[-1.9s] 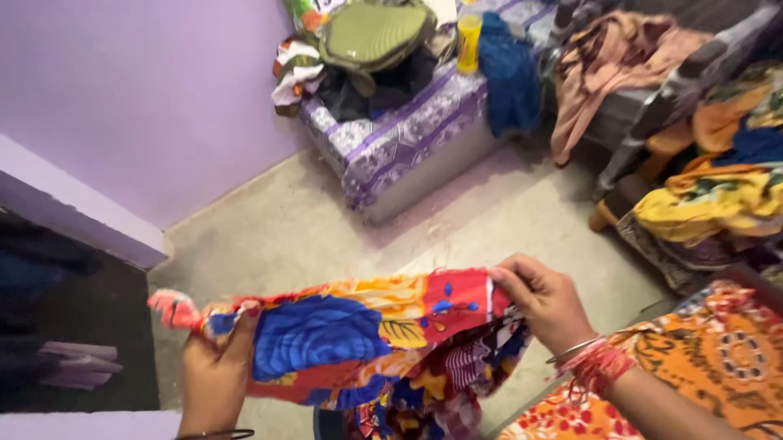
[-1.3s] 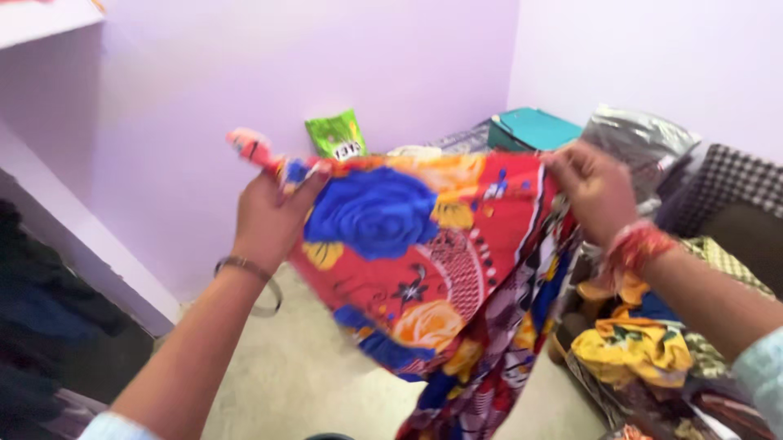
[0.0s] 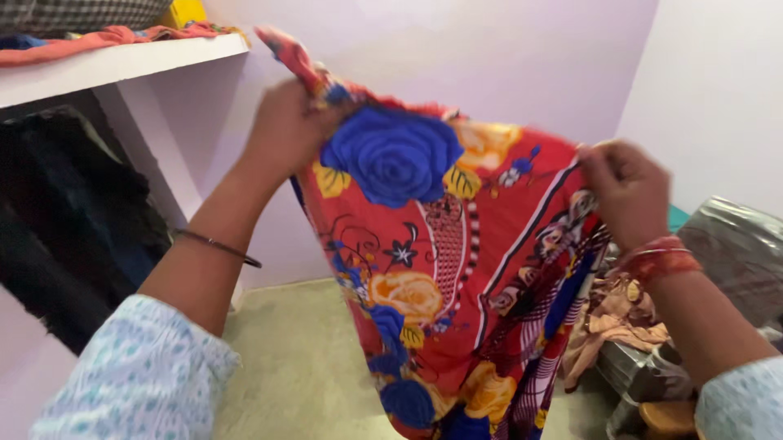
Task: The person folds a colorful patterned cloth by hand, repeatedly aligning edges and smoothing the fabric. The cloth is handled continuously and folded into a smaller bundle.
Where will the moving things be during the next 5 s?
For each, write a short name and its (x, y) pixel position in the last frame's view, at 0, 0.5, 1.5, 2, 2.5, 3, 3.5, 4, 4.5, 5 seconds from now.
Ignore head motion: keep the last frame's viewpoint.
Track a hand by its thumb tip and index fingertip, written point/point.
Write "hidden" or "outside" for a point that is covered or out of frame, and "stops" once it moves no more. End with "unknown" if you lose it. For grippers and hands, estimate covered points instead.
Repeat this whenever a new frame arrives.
red floral patterned cloth: (447, 257) (409, 324) (382, 372) (452, 348) (481, 347) (500, 343) (512, 345) (481, 331) (438, 190) (412, 244)
left hand: (346, 117)/(317, 124) (314, 192)/(308, 195) (386, 307)/(374, 281) (430, 321)/(425, 316) (450, 312)/(449, 304) (476, 345)/(473, 338) (479, 382)/(473, 378) (372, 291)/(367, 292) (261, 28)/(253, 38) (241, 177)/(239, 174)
right hand: (583, 164)/(581, 170) (494, 246)/(498, 239) (395, 282)/(390, 279) (484, 249)/(480, 247) (493, 249)/(489, 245) (510, 244)/(506, 240) (533, 241)/(527, 233) (585, 221)/(583, 215) (652, 10)/(643, 12) (539, 103)/(540, 103)

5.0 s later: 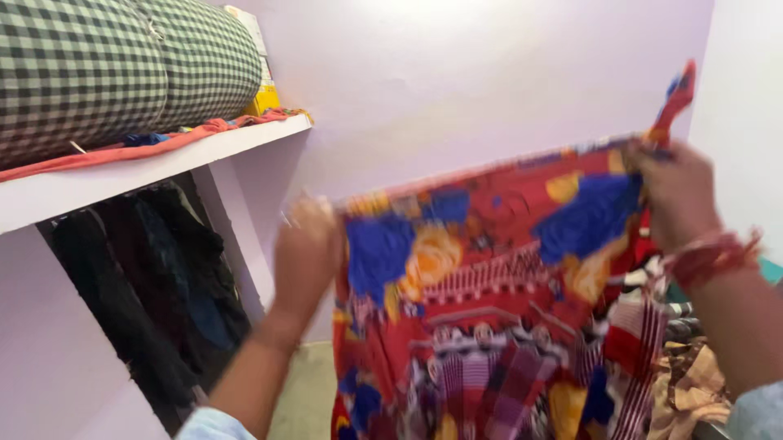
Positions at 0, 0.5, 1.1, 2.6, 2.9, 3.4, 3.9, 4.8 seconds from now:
red floral patterned cloth: (495, 299) (499, 362) (528, 388) (553, 384) (578, 387) (611, 403) (616, 409) (517, 406)
left hand: (336, 233)/(333, 230) (380, 327)/(381, 322) (415, 350)/(423, 337) (496, 341)/(488, 328) (530, 363)/(517, 318) (519, 359)/(519, 356) (465, 374)/(470, 378) (444, 288)/(449, 285)
right hand: (623, 161)/(622, 159) (617, 262)/(623, 245) (642, 258)/(630, 261) (558, 256)/(556, 253) (577, 260)/(577, 255) (633, 278)/(630, 271) (669, 286)/(666, 276) (575, 275)/(565, 259)

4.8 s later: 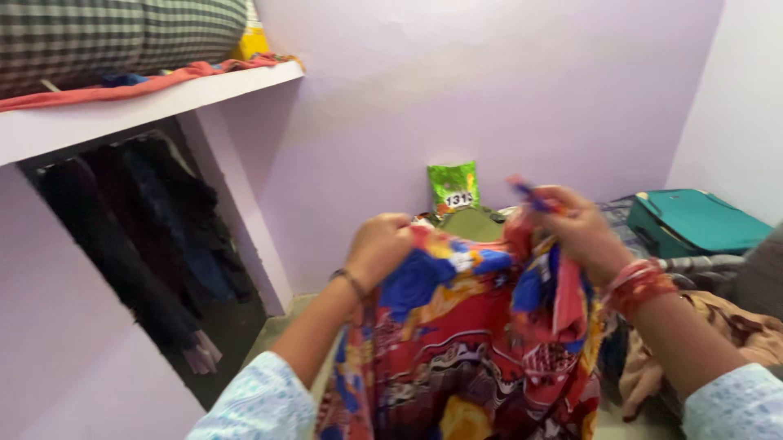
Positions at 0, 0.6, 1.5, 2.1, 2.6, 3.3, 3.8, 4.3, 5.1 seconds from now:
red floral patterned cloth: (471, 336) (450, 332) (457, 347) (435, 392) (469, 208) (447, 284) (433, 298) (441, 357) (436, 377)
left hand: (407, 230)/(414, 228) (420, 272)/(417, 255) (336, 313)/(323, 297) (308, 355)/(315, 371) (335, 117)/(329, 100) (268, 209)/(278, 196) (243, 253)/(250, 229) (284, 296)/(290, 290) (353, 275)/(355, 266)
right hand: (532, 215)/(527, 202) (449, 225)/(447, 214) (573, 250)/(579, 247) (534, 327)/(543, 333) (590, 56)/(583, 46) (577, 178)/(574, 186) (571, 194)/(569, 180) (538, 248)/(542, 240) (491, 289)/(488, 270)

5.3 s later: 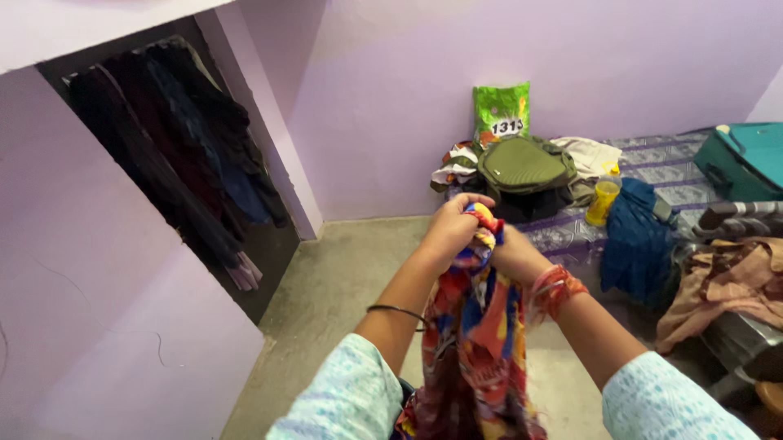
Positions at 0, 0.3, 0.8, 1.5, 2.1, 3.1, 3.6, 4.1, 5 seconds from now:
red floral patterned cloth: (475, 342) (500, 324) (533, 313) (534, 187) (601, 170) (507, 309) (479, 309) (489, 404) (487, 422)
left hand: (478, 217)/(487, 199) (474, 337)/(460, 267) (527, 219)/(525, 217) (506, 322)/(477, 296) (556, 14)/outside (482, 267)/(468, 220) (352, 245)/(352, 235) (501, 351)/(468, 283) (473, 355)/(484, 359)
right hand: (472, 248)/(472, 231) (515, 209)/(507, 209) (573, 291)/(586, 246) (599, 101)/(593, 86) (709, 162)/(716, 149) (505, 258)/(508, 240) (561, 215)/(571, 206) (474, 287)/(471, 288) (489, 362)/(486, 332)

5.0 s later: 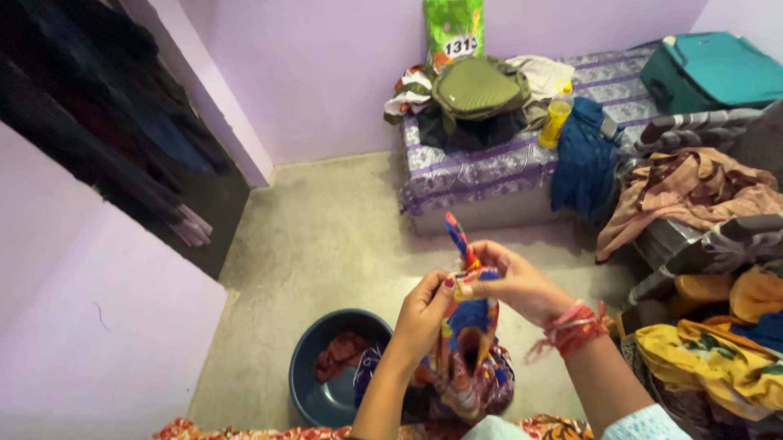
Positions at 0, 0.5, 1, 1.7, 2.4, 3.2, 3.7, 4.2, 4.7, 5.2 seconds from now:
red floral patterned cloth: (469, 342) (472, 337) (495, 324) (489, 302) (451, 289) (449, 295) (447, 289) (446, 288) (441, 291) (436, 296)
left hand: (451, 282)/(462, 285) (481, 270)/(473, 269) (516, 248)/(502, 243) (487, 216)/(480, 215) (443, 182)/(428, 187) (425, 174)/(417, 175) (428, 146)/(417, 153) (436, 150)/(428, 152) (423, 156)/(414, 159) (400, 145)/(389, 152)
right hand: (467, 287)/(463, 259) (489, 277)/(485, 267) (514, 258)/(508, 250) (491, 286)/(492, 276) (469, 299)/(462, 282) (476, 286)/(474, 276) (464, 299)/(465, 278) (467, 287)/(469, 277) (465, 299)/(458, 289) (468, 310)/(465, 302)

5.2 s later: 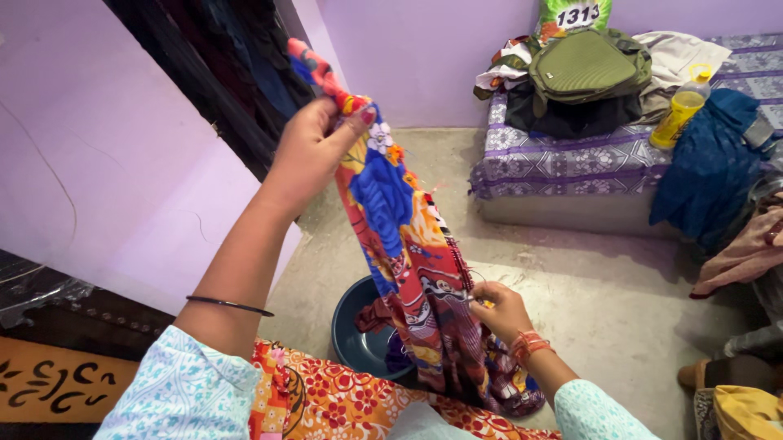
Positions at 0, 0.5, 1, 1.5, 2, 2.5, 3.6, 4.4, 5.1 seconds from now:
red floral patterned cloth: (418, 275) (429, 267) (392, 155) (415, 253) (366, 300) (387, 337) (415, 295) (441, 278) (457, 272)
left hand: (368, 112)/(368, 119) (343, 118)/(332, 117) (110, 92)/(135, 93) (250, 182)/(257, 179) (238, 196)/(241, 196) (395, 294)/(397, 275) (382, 200)/(378, 185) (420, 144)/(418, 118) (462, 144)/(458, 114)
right hand: (472, 302)/(473, 293) (521, 266)/(521, 268) outside (551, 141)/(554, 146) (487, 204)/(490, 202) (397, 277)/(401, 273) (465, 268)/(467, 254) (524, 304)/(522, 299) (485, 310)/(497, 308)

